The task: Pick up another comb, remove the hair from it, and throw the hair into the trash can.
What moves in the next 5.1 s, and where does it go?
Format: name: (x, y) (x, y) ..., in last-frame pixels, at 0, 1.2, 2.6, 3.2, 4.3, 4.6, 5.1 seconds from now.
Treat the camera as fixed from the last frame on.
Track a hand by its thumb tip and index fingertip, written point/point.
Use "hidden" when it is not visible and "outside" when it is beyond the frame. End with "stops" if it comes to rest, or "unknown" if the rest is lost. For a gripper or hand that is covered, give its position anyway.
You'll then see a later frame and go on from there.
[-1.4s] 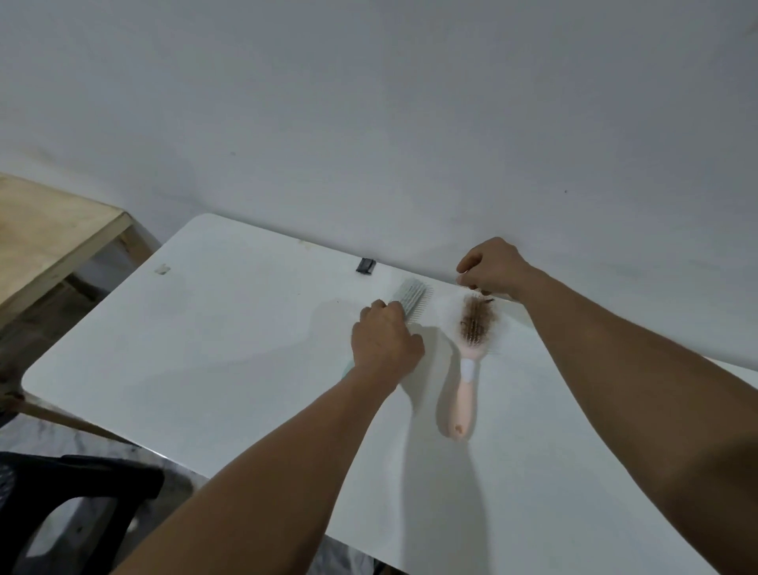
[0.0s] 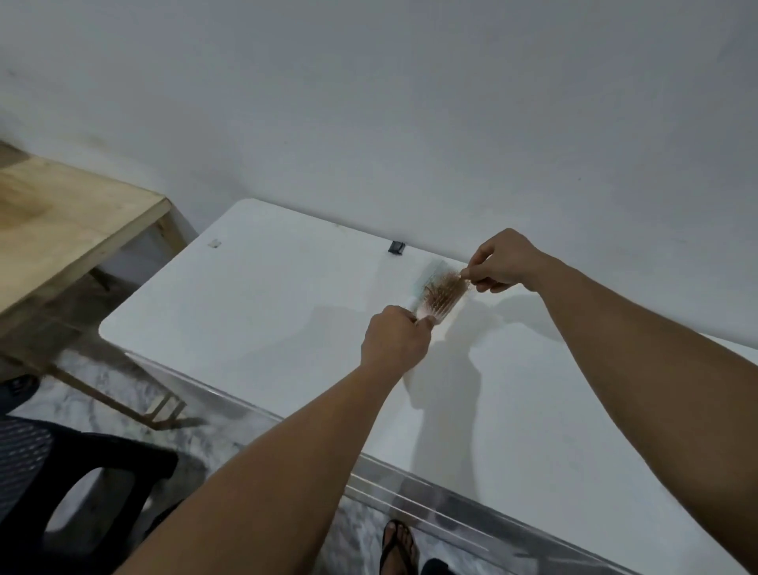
pink hairbrush: (429, 314) (113, 493) outside outside outside outside outside
clump of brown hair: (444, 292) (152, 441) outside outside (211, 570) outside outside
left hand: (433, 315)/(415, 342) (134, 488)/(123, 517) outside outside outside outside outside
right hand: (463, 278)/(472, 278) (166, 416)/(179, 416) (215, 547)/(206, 549) (249, 509)/(238, 516) (243, 491)/(242, 492) (227, 553)/(223, 557) outside

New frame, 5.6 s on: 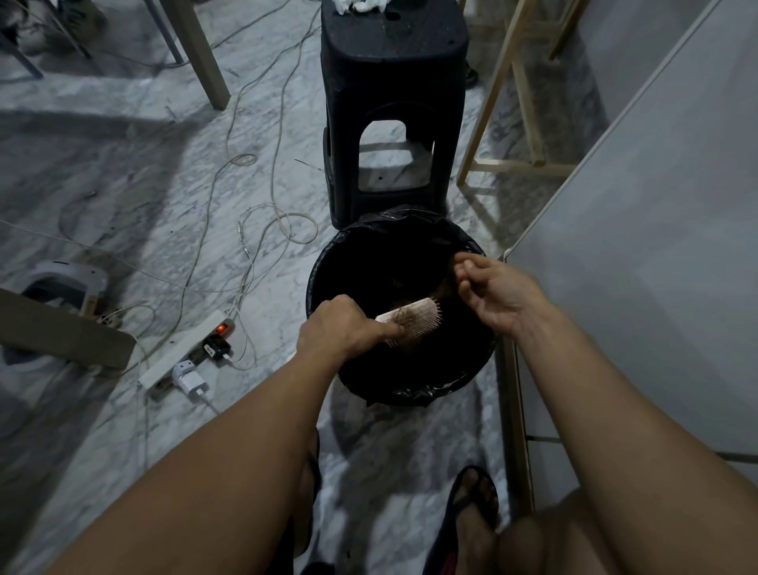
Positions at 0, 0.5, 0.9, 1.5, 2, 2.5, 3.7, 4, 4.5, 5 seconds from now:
pink hairbrush: (390, 322) (360, 313) (374, 307) (384, 295) (367, 279) (365, 275) (334, 268) (370, 288) (384, 314) (377, 289)
clump of brown hair: (424, 311) (411, 301) (399, 315) (398, 294) (380, 268) (379, 263) (343, 253) (379, 275) (398, 305) (406, 285)
left hand: (410, 327)/(365, 336) (380, 314)/(333, 332) (393, 311)/(346, 328) (401, 297)/(368, 326) (386, 274)/(360, 311) (386, 270)/(359, 308) (343, 256)/(338, 298) (383, 287)/(366, 318) (381, 331)/(382, 334) (399, 294)/(369, 318)
right hand: (460, 267)/(455, 257) (507, 269)/(499, 263) (469, 319)/(450, 324) (409, 320)/(399, 308) (454, 326)/(456, 340) (416, 323)/(429, 270) (468, 309)/(470, 322) (456, 323)/(447, 299) (393, 301)/(388, 284) (429, 295)/(425, 291)

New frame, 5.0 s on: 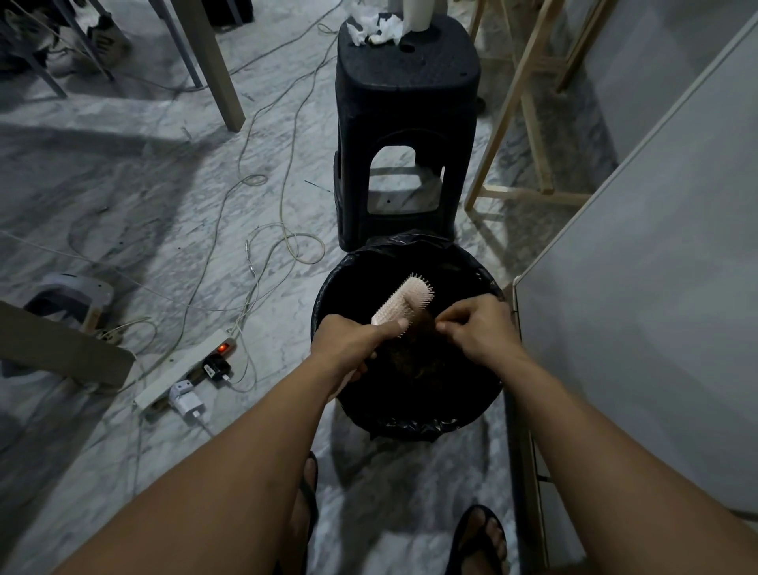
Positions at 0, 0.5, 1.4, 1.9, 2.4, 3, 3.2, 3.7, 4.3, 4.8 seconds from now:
pink hairbrush: (386, 315) (369, 306) (402, 308) (374, 292) (393, 322) (395, 332) (394, 329) (396, 329) (396, 328) (397, 314)
clump of brown hair: (417, 313) (410, 336) (415, 364) stops
left hand: (409, 321)/(376, 345) (379, 290)/(358, 333) (410, 303)/(390, 346) (386, 280)/(370, 324) (391, 329)/(382, 348) (395, 338)/(385, 357) (392, 335)/(384, 356) (399, 336)/(390, 355) (393, 337)/(384, 356) (395, 324)/(388, 344)
right hand: (438, 322)/(434, 318) (438, 370)/(437, 372) (411, 329)/(401, 317) (465, 339)/(474, 352) (433, 315)/(439, 280) (430, 303)/(429, 302) (449, 290)/(444, 292) (412, 310)/(412, 309) (445, 291)/(450, 287) (415, 309)/(415, 334)

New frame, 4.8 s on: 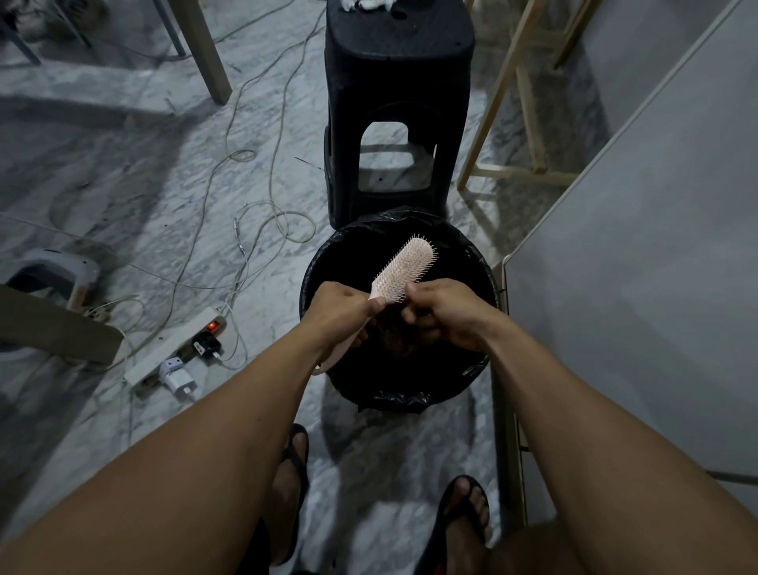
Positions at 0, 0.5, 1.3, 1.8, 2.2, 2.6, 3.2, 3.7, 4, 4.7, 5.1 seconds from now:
pink hairbrush: (385, 289) (348, 275) (382, 302) (372, 312) (376, 320) (362, 307) (375, 315) (365, 296) (373, 291) (354, 286) (376, 269)
left hand: (383, 299)/(376, 319) (348, 285)/(347, 304) (375, 312)/(378, 317) (362, 320)/(367, 330) (369, 326)/(356, 342) (354, 317)/(346, 337) (364, 333)/(363, 341) (361, 310)/(358, 320) (365, 299)/(367, 313) (352, 297)/(360, 301) (371, 285)/(377, 282)
right hand: (403, 284)/(402, 309) (441, 309)/(432, 298) (454, 281)/(442, 289) (455, 257)/(446, 260) (398, 298)/(392, 292) (440, 279)/(433, 270) (415, 265)/(412, 267) (413, 299)/(422, 271) (397, 271)/(392, 285) (415, 319)/(414, 317) (422, 260)/(420, 243)

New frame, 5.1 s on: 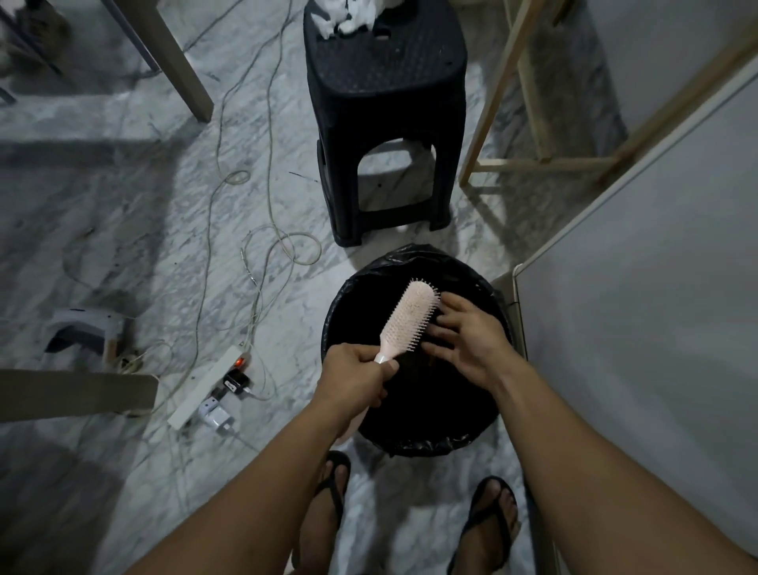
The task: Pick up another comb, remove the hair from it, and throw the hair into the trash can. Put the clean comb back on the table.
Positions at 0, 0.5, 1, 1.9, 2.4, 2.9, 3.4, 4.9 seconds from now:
pink hairbrush: (393, 343) (379, 325) (326, 306) (460, 291) (563, 179) (512, 192) (452, 158) hidden
left hand: (391, 361)/(395, 354) (372, 343)/(379, 335) (328, 323)/(328, 313) (433, 348)/(429, 318) (494, 244)/(493, 224) (458, 228)/(462, 220) (403, 212)/(404, 212) unknown
right hand: (436, 318)/(432, 295) (456, 311)/(448, 326) (490, 356)/(484, 353) (547, 212)/(536, 202) outside (635, 139)/(650, 91) outside unknown

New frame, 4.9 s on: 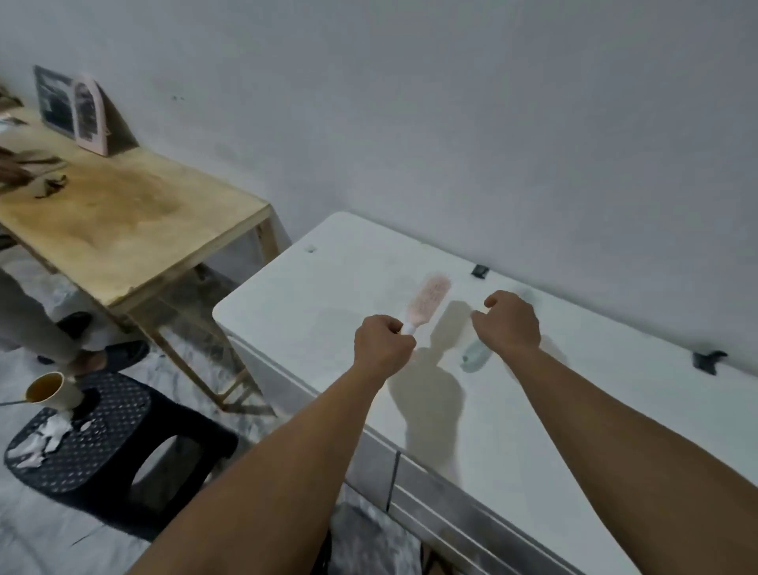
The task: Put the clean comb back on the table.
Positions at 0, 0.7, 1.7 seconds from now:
pink hairbrush: (416, 318) (478, 294) (483, 306)
mint green hairbrush: (486, 343) (511, 324) (536, 339)
left hand: (401, 346)/(408, 345) (459, 317)/(463, 317) (473, 323)/(467, 323)
right hand: (476, 312)/(486, 302) (510, 318)/(530, 291) (536, 328)/(559, 305)

